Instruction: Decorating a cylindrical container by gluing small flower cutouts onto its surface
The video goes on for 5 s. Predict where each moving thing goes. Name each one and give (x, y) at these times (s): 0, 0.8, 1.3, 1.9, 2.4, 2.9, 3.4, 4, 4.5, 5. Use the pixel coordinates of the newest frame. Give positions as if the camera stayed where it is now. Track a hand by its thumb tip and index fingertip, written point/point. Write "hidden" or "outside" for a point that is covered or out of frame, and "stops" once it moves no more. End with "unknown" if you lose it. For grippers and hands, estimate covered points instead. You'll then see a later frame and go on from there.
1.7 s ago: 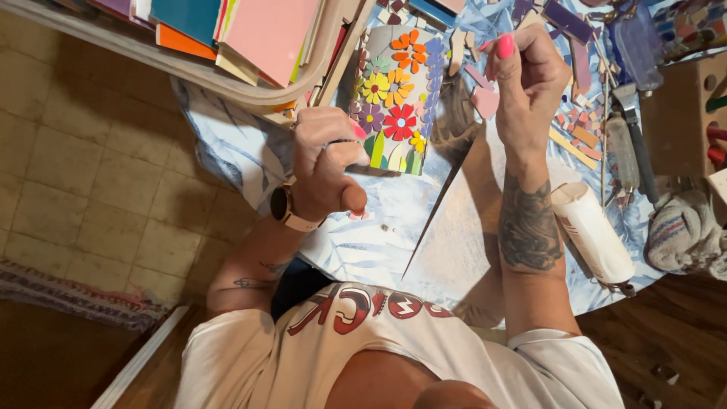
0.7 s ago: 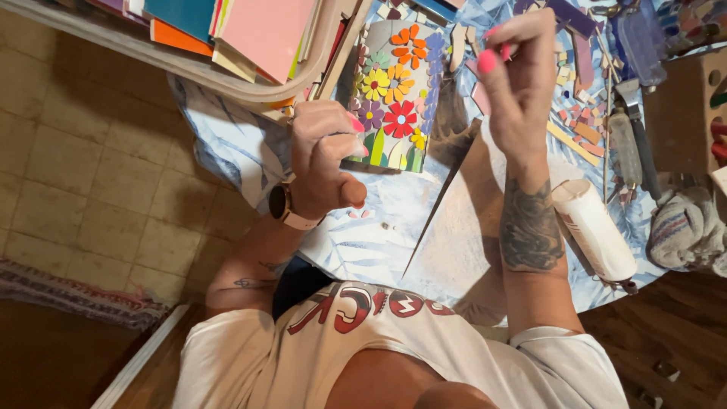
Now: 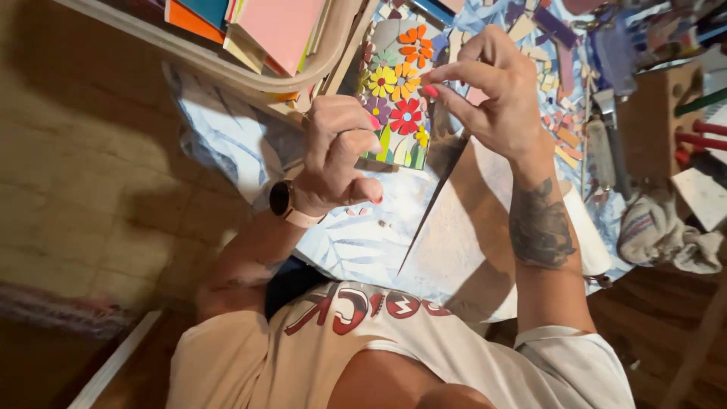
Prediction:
small pale lavender cutout piece: (424, 83) (419, 79) (421, 74) (419, 73) (414, 86) (428, 70) (430, 46) (427, 53) (430, 52) (413, 78)
left hand: (374, 197)/(372, 145) (365, 191)/(367, 139) (365, 192)/(367, 137) (361, 192)/(362, 139) (358, 192)/(364, 138) stops
right hand: (429, 85)/(429, 70) (419, 81)/(427, 66) (425, 73)/(430, 64) (423, 75)/(428, 62) (415, 88)/(419, 73) (435, 68)/(435, 62) (433, 47)/(438, 42) (429, 54)/(435, 46) (433, 53)/(436, 46) (415, 78)/(420, 66)

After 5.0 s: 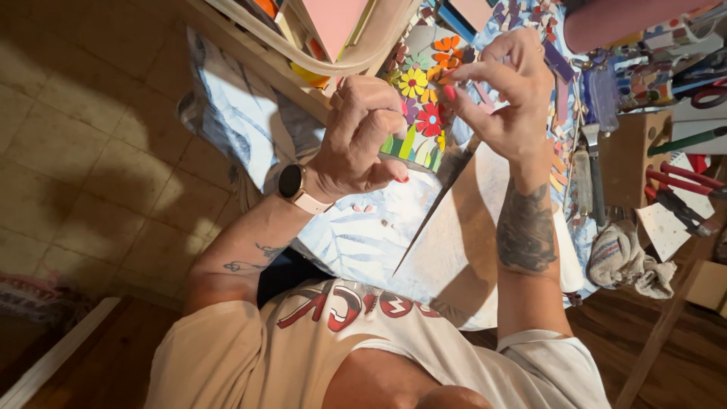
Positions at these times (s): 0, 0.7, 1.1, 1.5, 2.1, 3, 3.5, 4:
small pale lavender cutout piece: (443, 83) (432, 87) (434, 86) (435, 86) (469, 107) (537, 323) (519, 327) hidden
left hand: (397, 178)/(397, 132) (398, 176)/(396, 131) (397, 177)/(397, 130) (399, 175)/(398, 128) (445, 200)/(440, 152) (528, 325)/(498, 325) (529, 339)/(504, 329) (427, 335)/(444, 297)
right hand: (446, 83)/(451, 73) (431, 94)/(432, 76) (434, 80)/(436, 74) (441, 79)/(435, 73) (475, 94)/(477, 98) (541, 330)/(541, 318) (527, 328)/(505, 326) (457, 279)/(471, 287)

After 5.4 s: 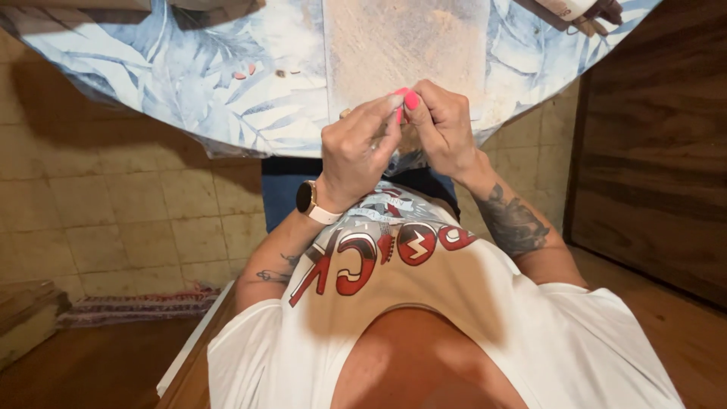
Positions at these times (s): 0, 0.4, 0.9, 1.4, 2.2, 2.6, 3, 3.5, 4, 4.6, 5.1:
small pale lavender cutout piece: (403, 99) (402, 103) hidden hidden hidden (416, 111) (408, 112) hidden hidden hidden (426, 89)
left hand: (399, 113)/(407, 97) (396, 114)/(398, 95) (411, 157)/(395, 119) (405, 172)/(397, 115) (411, 180)/(400, 115) (403, 125)/(408, 99) (402, 122)/(406, 104) (408, 143)/(396, 110) (400, 168)/(391, 112) (401, 166)/(395, 106) (396, 113)/(404, 84)
right hand: (409, 95)/(408, 120) (406, 95)/(407, 125) (433, 102)/(456, 108) (380, 73)/(396, 81) (454, 109)/(475, 107) (421, 111)/(430, 127) (414, 108)/(415, 127) (437, 106)/(442, 109) (370, 39)/(378, 43) (346, 31)/(359, 29) (431, 92)/(435, 109)

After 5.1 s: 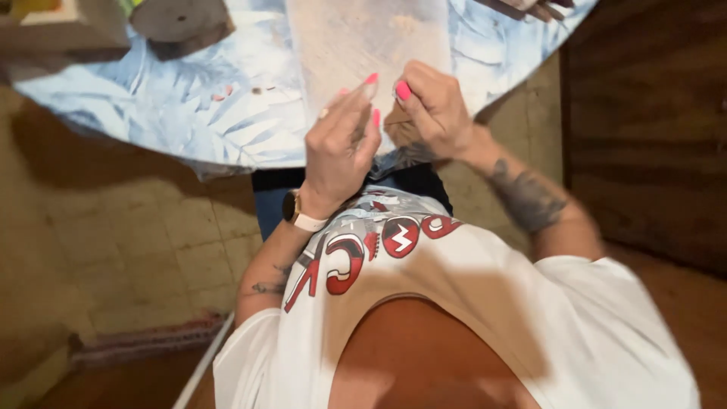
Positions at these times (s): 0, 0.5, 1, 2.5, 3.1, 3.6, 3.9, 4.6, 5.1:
small pale lavender cutout piece: (396, 87) (378, 104) hidden hidden (379, 98) (385, 97) (389, 97) (396, 96) (381, 102)
left hand: (372, 115)/(374, 85) (373, 117)/(374, 99) (390, 137)/(370, 104) (375, 113)/(370, 82) (373, 114)/(373, 93) (387, 135)/(374, 108) (384, 159)/(366, 122) (379, 114)/(377, 90) (377, 115)/(377, 100)
right hand: (401, 89)/(409, 106) (384, 98)/(390, 121) (402, 95)/(415, 94) (404, 77)/(418, 86) (385, 91)/(390, 113) (420, 93)/(424, 97) (337, 74)/(351, 78) (401, 96)/(412, 108) (385, 96)/(395, 117)

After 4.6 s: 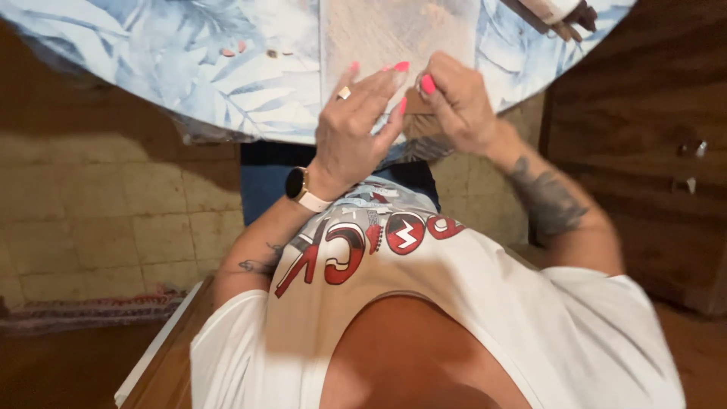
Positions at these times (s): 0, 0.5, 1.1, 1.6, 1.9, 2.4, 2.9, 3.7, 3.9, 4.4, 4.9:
small pale lavender cutout piece: (419, 84) (406, 87) (411, 89) hidden hidden hidden (402, 109) hidden hidden hidden (397, 88)
left hand: (400, 101)/(405, 74) (399, 100)/(403, 84) (406, 116)/(400, 85) (387, 150)/(379, 104) (389, 162)/(379, 106) (390, 164)/(376, 105) (392, 122)/(400, 100) (395, 136)/(389, 99) (390, 148)/(380, 107) (396, 150)/(385, 102) (396, 123)/(400, 73)
right hand: (427, 85)/(431, 100) (412, 81)/(415, 106) (418, 82)/(425, 103) unknown

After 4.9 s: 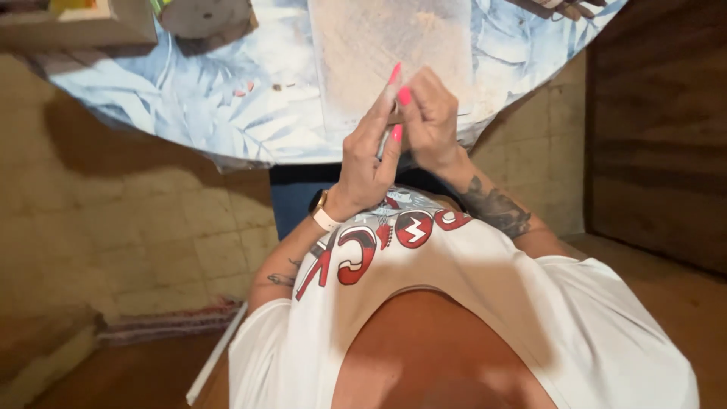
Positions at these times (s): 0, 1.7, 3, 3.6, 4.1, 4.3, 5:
small pale lavender cutout piece: (398, 94) hidden (392, 101) (394, 103) (399, 104) (396, 110) (386, 112)
left hand: (398, 128)/(396, 81) (399, 169)/(390, 113) (388, 132)/(391, 81) (392, 130)/(393, 82) (404, 123)/(396, 103) (404, 118)/(398, 110) (388, 117)/(378, 112)
right hand: (406, 90)/(405, 110) (366, 54)/(361, 47) (401, 97)/(398, 115) (406, 102)/(395, 116) (402, 105)/(402, 97) (407, 111)/(401, 104) outside

